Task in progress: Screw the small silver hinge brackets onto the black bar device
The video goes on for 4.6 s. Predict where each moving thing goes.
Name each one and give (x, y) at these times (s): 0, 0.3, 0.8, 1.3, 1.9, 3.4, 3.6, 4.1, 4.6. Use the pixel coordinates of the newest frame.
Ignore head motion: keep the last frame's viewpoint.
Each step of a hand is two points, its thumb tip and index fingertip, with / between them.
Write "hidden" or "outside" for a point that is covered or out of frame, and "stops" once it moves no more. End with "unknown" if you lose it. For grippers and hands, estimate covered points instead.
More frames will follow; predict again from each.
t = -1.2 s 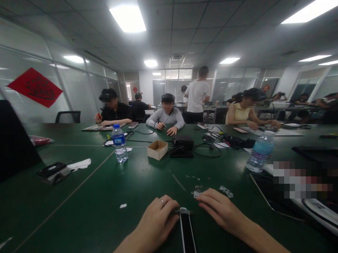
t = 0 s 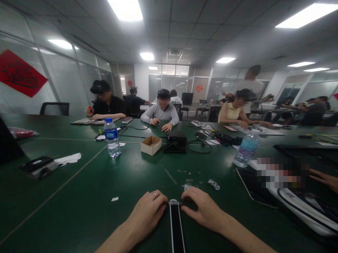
left hand: (163, 204)/(168, 206) (163, 204)/(168, 206) (163, 206)/(168, 205) (163, 206)/(168, 205) (163, 207)/(166, 200) (175, 213)/(176, 217) (170, 209)/(175, 210) (162, 209)/(166, 206) (165, 207)/(168, 205)
right hand: (184, 206)/(181, 202) (183, 206)/(182, 204) (202, 175)/(199, 172) (205, 179)/(205, 182) (205, 183)/(206, 186) (180, 216)/(178, 222) (182, 213)/(177, 216) (185, 202)/(182, 206) (185, 204)/(181, 207)

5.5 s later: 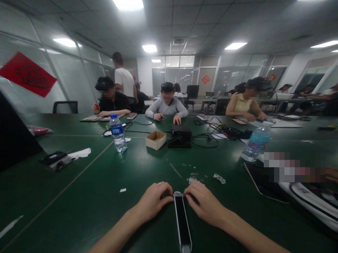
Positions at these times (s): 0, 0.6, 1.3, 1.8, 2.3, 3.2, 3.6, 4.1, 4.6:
left hand: (171, 199)/(171, 197) (168, 196)/(173, 194) (169, 196)/(173, 195) (169, 196)/(174, 195) (169, 195)/(173, 194) (169, 196)/(175, 196) (170, 195)/(175, 196) (173, 198)/(178, 196) (179, 203)/(182, 203)
right hand: (188, 195)/(184, 197) (200, 178)/(194, 173) (200, 177)/(197, 179) (201, 178)/(199, 178) (203, 173)/(199, 172) (202, 176)/(199, 176) (201, 180)/(197, 180) (195, 185)/(189, 187) (183, 201)/(180, 202)

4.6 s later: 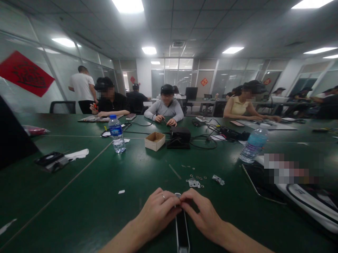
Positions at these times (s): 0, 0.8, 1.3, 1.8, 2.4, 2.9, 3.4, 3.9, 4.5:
left hand: (179, 205)/(182, 205) (166, 200)/(169, 199) (169, 199)/(172, 197) (171, 196)/(174, 194) (169, 194)/(173, 193) (181, 210)/(181, 216) (171, 199)/(174, 200) (166, 195)/(170, 197) (168, 198)/(171, 198)
right hand: (183, 203)/(180, 203) (190, 199)/(185, 200) (191, 199)/(186, 200) (207, 182)/(201, 182) (204, 187)/(203, 189) (184, 211)/(182, 215) (189, 204)/(183, 202) (190, 197)/(186, 200) (189, 197)/(185, 200)

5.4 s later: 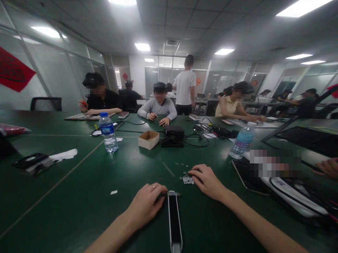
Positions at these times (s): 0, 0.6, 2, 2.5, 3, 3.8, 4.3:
left hand: (161, 197)/(167, 195) (159, 197)/(167, 194) (171, 207)/(176, 209) (170, 204)/(173, 205) (160, 198)/(162, 195) (162, 199)/(165, 196) (165, 199)/(167, 195)
right hand: (194, 177)/(188, 173) (194, 177)/(193, 178) (175, 205)/(177, 206) (176, 205)/(172, 206) (184, 193)/(180, 194) (182, 196)/(179, 197) (182, 195)/(178, 196)

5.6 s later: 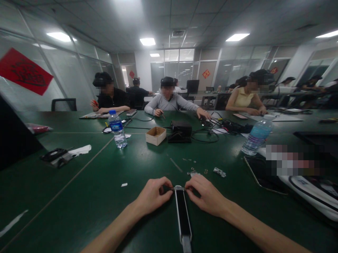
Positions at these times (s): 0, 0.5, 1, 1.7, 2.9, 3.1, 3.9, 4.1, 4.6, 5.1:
left hand: (171, 192)/(173, 190) (172, 192)/(173, 190) (172, 193)/(173, 190) (172, 192)/(173, 190) (170, 192)/(172, 189) (177, 196)/(180, 194) (174, 193)/(179, 193) (167, 191)/(170, 189) (165, 193)/(170, 191) (165, 194)/(170, 192)
right hand: (190, 190)/(186, 191) (189, 190)/(186, 191) (189, 190)/(185, 190) (213, 169)/(209, 166) (185, 193)/(181, 195) (187, 194)/(183, 195) (187, 197)/(183, 195) (191, 186)/(187, 186) (189, 189)/(186, 190) (189, 189)/(186, 191)

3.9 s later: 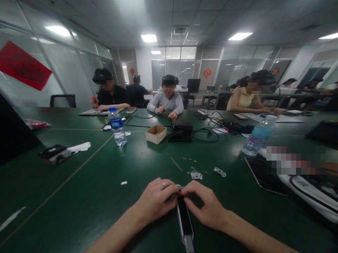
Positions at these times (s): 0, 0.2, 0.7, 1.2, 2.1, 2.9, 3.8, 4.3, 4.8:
small silver hinge bracket: (196, 175) (196, 175) (196, 175) (196, 175) (196, 175) (196, 175) (183, 202) (163, 188) (165, 189)
left hand: (174, 193)/(179, 193) (167, 190)/(170, 189) (165, 193)/(170, 191) (165, 193)/(169, 191) (168, 193)/(170, 191) (168, 192)/(174, 188) (177, 199)/(182, 201) (163, 178)/(165, 182) (163, 180)/(165, 182)
right hand: (188, 197)/(183, 195) (191, 186)/(187, 186) (190, 188)/(186, 190) (189, 188)/(186, 190) (189, 189)/(186, 190) (197, 177)/(192, 172) (187, 203)/(185, 209) (192, 182)/(189, 185) (191, 189)/(187, 190)

